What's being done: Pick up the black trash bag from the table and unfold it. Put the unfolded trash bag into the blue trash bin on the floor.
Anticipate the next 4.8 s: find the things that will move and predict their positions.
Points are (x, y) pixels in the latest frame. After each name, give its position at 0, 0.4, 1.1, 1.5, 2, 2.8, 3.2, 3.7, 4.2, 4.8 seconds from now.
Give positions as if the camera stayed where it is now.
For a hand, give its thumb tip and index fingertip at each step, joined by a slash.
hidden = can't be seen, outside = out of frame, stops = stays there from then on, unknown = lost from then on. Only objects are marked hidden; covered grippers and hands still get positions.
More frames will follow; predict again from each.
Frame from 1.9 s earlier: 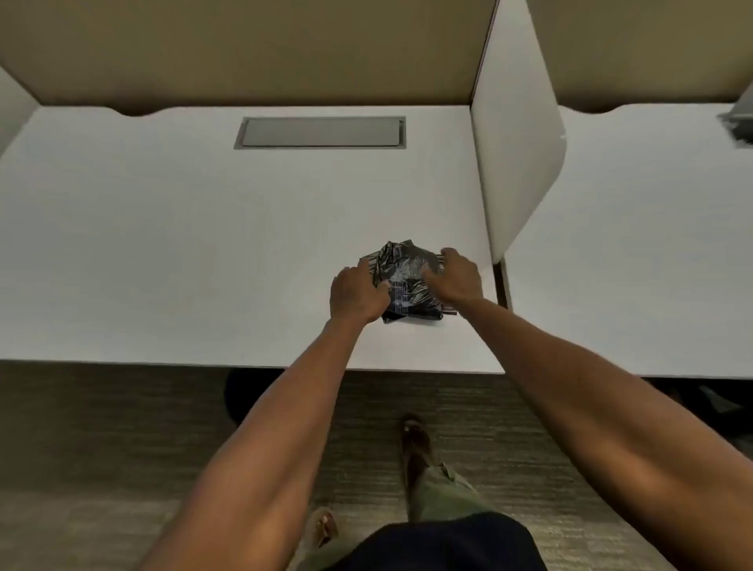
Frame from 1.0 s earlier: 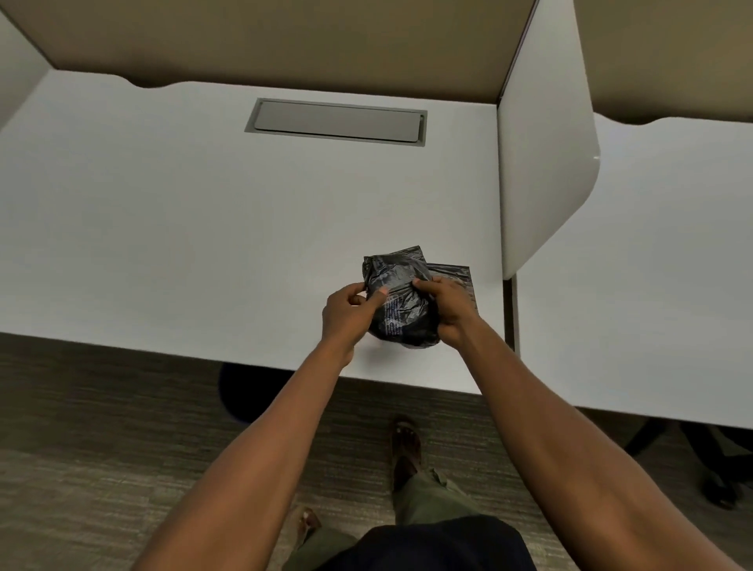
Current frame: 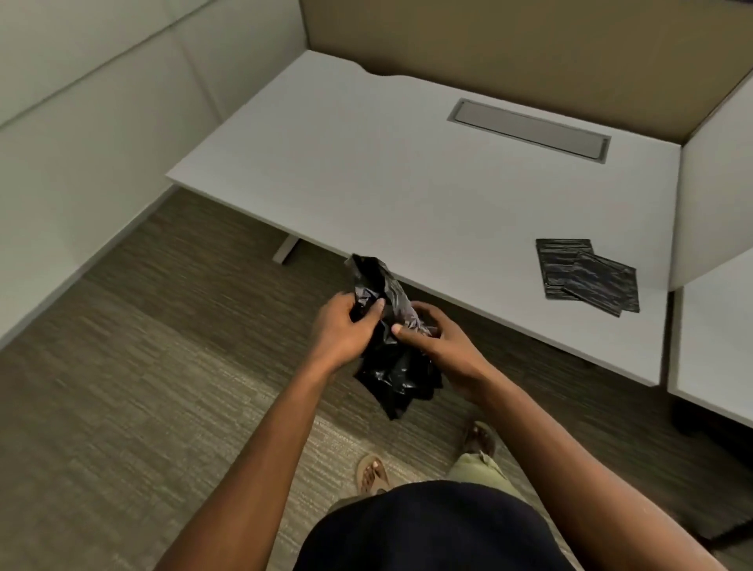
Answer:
black trash bag: (392, 338) (406, 306) (443, 362) (424, 384) (400, 374) (338, 380) (344, 382) (361, 357) (363, 314) (370, 340)
left hand: (381, 298)/(381, 300) (305, 283)/(324, 287) (364, 367)/(351, 336) (409, 382)/(398, 364) (347, 403)/(340, 374) (269, 364)/(272, 346) (289, 370)/(294, 357) (291, 363)/(300, 356) (318, 300)/(328, 295) (338, 332)/(335, 326)
right hand: (395, 326)/(403, 309) (469, 300)/(451, 305) (499, 339)/(481, 360) (433, 339)/(420, 359) (441, 340)/(425, 346) (374, 351)/(375, 335) (407, 338)/(396, 351) (422, 305)/(405, 319) (400, 314)/(393, 303) (407, 346)/(401, 331)

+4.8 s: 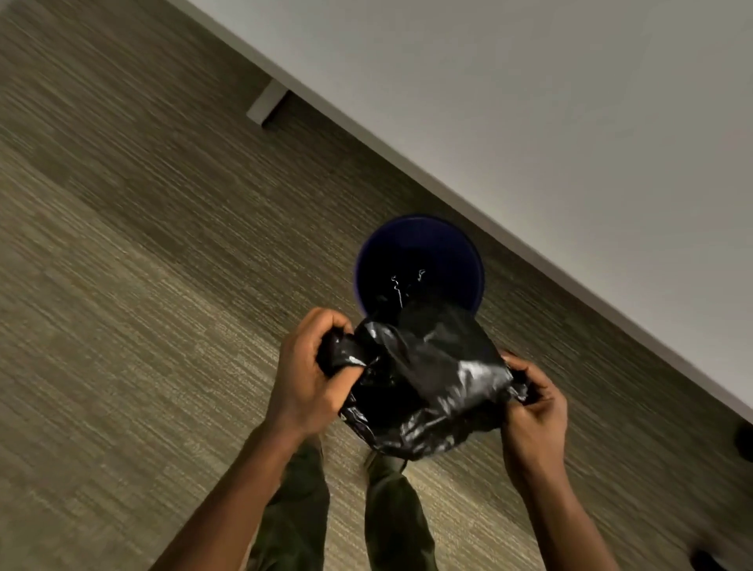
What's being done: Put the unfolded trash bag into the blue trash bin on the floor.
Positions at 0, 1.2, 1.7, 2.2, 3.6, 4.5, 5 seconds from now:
black trash bag: (424, 377) (417, 312) (415, 299) (412, 285) (415, 256) (418, 262) (418, 264)
left hand: (357, 356)/(352, 340) (348, 296)/(347, 288) (340, 250)/(352, 264) (313, 242)/(325, 260) (384, 215)/(388, 212) (379, 215)/(384, 220) (365, 233)/(373, 233)
right hand: (490, 385)/(490, 361) (487, 312)/(481, 303) (502, 291)/(498, 288) (495, 267)/(486, 269) (484, 248)/(472, 233) (470, 234)/(467, 240) (476, 246)/(473, 251)

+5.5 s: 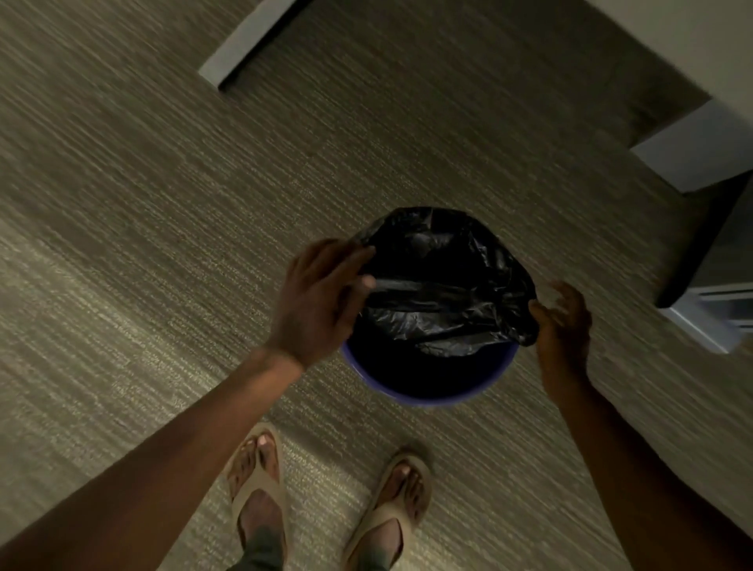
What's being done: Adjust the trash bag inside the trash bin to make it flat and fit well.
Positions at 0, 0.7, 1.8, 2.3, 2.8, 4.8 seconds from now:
black trash bag: (441, 283) (421, 293) (424, 305) (429, 303) (424, 299) (429, 297)
left hand: (363, 276)/(365, 249) (324, 363)/(348, 354) (343, 340)/(325, 306) (357, 298)/(327, 262) (396, 367)/(377, 354) (399, 285)/(411, 257)
right hand: (536, 302)/(554, 284) (506, 384)/(498, 369) (527, 344)/(531, 334) (514, 314)/(546, 299) (456, 352)/(458, 325) (407, 340)/(412, 333)

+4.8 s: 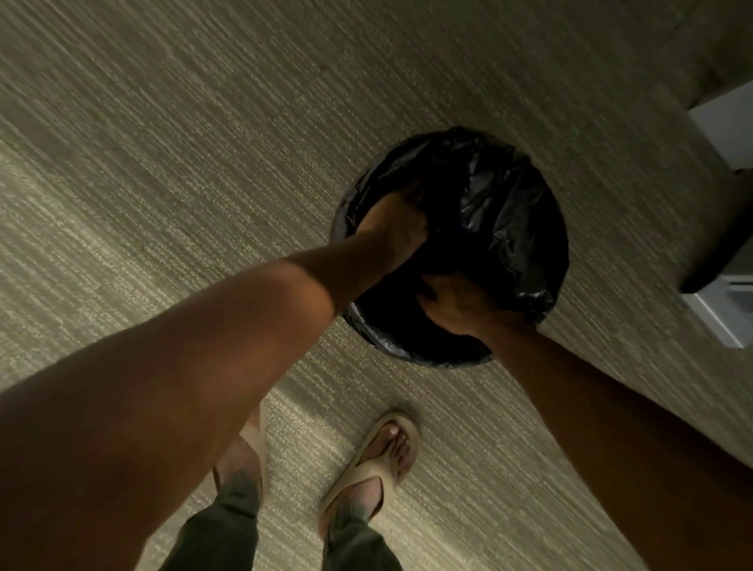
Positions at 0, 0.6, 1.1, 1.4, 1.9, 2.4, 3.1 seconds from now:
black trash bag: (451, 247) (449, 248) (451, 249) (455, 250) (448, 249) (450, 251) (326, 78)
round blue trash bin: (451, 250) (451, 250) (451, 250) (451, 250) (451, 250) (449, 251) (322, 75)
left hand: (419, 228)/(436, 198) (384, 292)/(388, 276) (389, 273)/(389, 267) (407, 235)/(424, 181) (407, 200)/(389, 135) (341, 223)/(350, 224) (196, 64)/(217, 81)
right hand: (418, 294)/(423, 287) (450, 268)/(455, 236) (438, 317)/(444, 309) (475, 322)/(509, 283) (516, 281)/(573, 253) (532, 315)/(528, 300) (422, 136)/(421, 130)

